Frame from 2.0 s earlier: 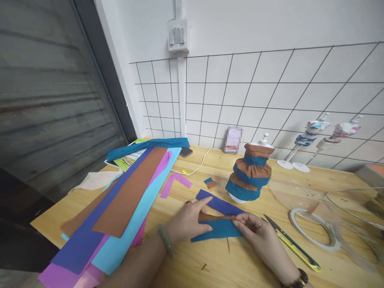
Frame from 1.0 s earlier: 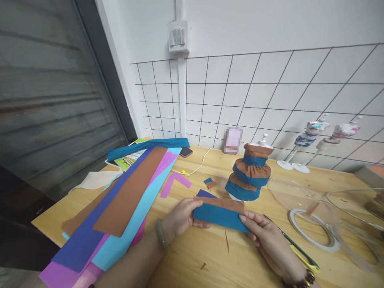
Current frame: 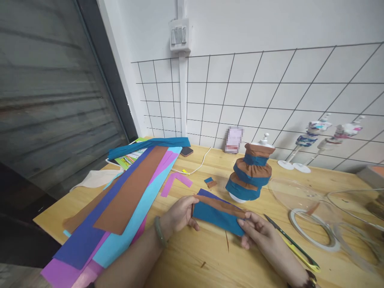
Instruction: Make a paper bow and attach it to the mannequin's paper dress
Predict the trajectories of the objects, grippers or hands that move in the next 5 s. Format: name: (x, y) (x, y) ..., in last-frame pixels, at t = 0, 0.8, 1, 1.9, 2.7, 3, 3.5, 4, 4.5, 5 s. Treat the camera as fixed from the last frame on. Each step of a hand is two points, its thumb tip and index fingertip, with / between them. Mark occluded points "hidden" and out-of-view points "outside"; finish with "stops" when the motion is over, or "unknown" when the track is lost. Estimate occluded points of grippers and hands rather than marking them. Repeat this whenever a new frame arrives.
teal crepe paper strip: (218, 218) (220, 222) (220, 222) (219, 221) (219, 222) (219, 222) stops
brown crepe paper strip: (220, 206) (221, 206) (221, 206) (222, 210) (222, 210) (222, 211) (222, 212) stops
left hand: (201, 199)/(208, 203) (206, 203)/(209, 207) (209, 212)/(212, 206) (205, 210)/(210, 201) (206, 211)/(210, 202) (206, 212)/(211, 204) (205, 213)/(211, 206) (205, 213)/(210, 206) (208, 213)/(205, 213) (208, 209)/(209, 211)
right hand: (238, 219)/(238, 221) (237, 218)/(242, 229) (238, 219)/(242, 228) (236, 231)/(233, 219) (237, 225)/(237, 223) (236, 225)/(237, 225) (236, 226)/(235, 224) (239, 221)/(243, 233) (240, 224)/(240, 232) (241, 220)/(240, 222)

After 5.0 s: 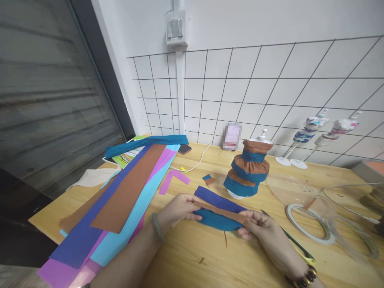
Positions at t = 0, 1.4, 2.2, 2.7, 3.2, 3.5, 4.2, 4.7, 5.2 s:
teal crepe paper strip: (218, 221) (211, 197) (207, 193) (207, 193) (219, 212) (226, 231) (222, 242) stops
brown crepe paper strip: (220, 211) (205, 187) (202, 182) (203, 182) (215, 197) (223, 212) (221, 224) stops
thin brown paper sliver: (226, 238) (226, 238) hidden hidden (259, 208) stops
left hand: (206, 206)/(207, 208) (197, 194)/(196, 190) (194, 190)/(192, 189) (194, 191)/(193, 187) (202, 202)/(204, 195) (206, 213)/(210, 206) (199, 217)/(200, 203) (208, 240)/(211, 229) (209, 237)/(206, 233)
right hand: (239, 216)/(238, 219) (228, 231)/(226, 225) (207, 264)/(197, 245) (213, 253)/(200, 253) (267, 207)/(265, 204) (244, 220)/(233, 208) (243, 238)/(234, 214) (240, 240)/(232, 237) (239, 235)/(242, 249)

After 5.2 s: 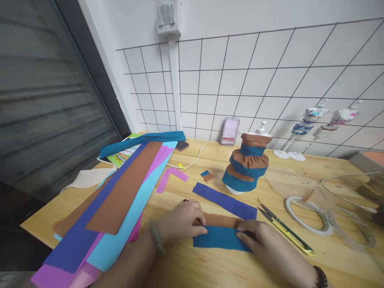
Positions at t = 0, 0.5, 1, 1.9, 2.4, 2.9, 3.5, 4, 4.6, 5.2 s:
roll of white double-sided tape: (351, 227) (351, 227) (351, 227) (351, 227) (351, 227) (351, 227) (351, 227) (351, 227) (328, 235) (297, 246)
left hand: (208, 234)/(205, 230) (205, 226)/(201, 231) (202, 228)/(199, 231) (201, 230)/(201, 221) (202, 229)/(201, 224) (195, 220)/(195, 220) (211, 236)/(214, 236) (207, 237)/(211, 232) (206, 236)/(210, 233) (217, 241)/(215, 234)
right hand: (238, 231)/(241, 245) (239, 232)/(245, 245) (239, 232)/(246, 243) (246, 234)/(244, 228) (232, 239)/(228, 241) (223, 243)/(212, 234) (224, 246)/(211, 235) (244, 223)/(235, 219) unknown

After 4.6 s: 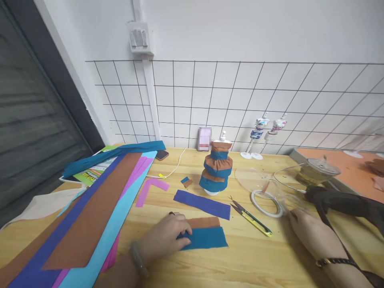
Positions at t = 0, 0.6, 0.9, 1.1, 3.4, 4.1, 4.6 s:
roll of white double-sided tape: (274, 216) (252, 228) (223, 226) (213, 227) (237, 268) stops
left hand: (188, 242)/(191, 238) (197, 243)/(195, 238) (199, 242)/(203, 244) (198, 242)/(206, 247) (203, 279)/(197, 272) (200, 275)/(196, 269) (201, 279)/(198, 275)

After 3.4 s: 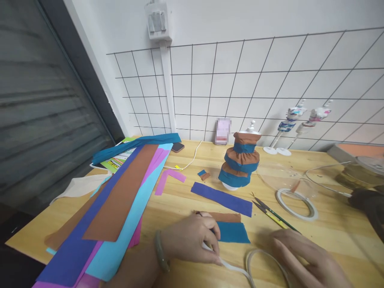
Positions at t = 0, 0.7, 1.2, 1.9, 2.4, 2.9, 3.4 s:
teal crepe paper strip: (228, 232) (226, 232) (225, 237) (259, 214) (260, 206) (242, 207) (242, 209)
right hand: (276, 249)/(266, 245) (234, 225)/(229, 229) (232, 232)/(232, 243) (266, 207)/(266, 206) (269, 200)/(269, 201) (258, 213)/(251, 207) (273, 220)/(273, 219)

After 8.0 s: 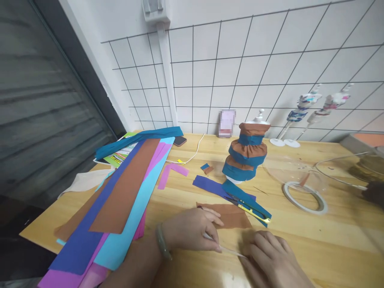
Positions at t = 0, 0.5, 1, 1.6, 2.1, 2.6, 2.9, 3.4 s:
roll of white double-sided tape: hidden hidden (282, 275) (275, 260) (271, 255) (265, 254) (265, 253) (264, 250)
left hand: (222, 252)/(220, 252) (221, 242)/(215, 243) (206, 223)/(199, 229) (202, 219)/(199, 226) (200, 218)/(198, 225) (197, 217)/(196, 223) (196, 217)/(196, 223) (194, 215)/(193, 222)

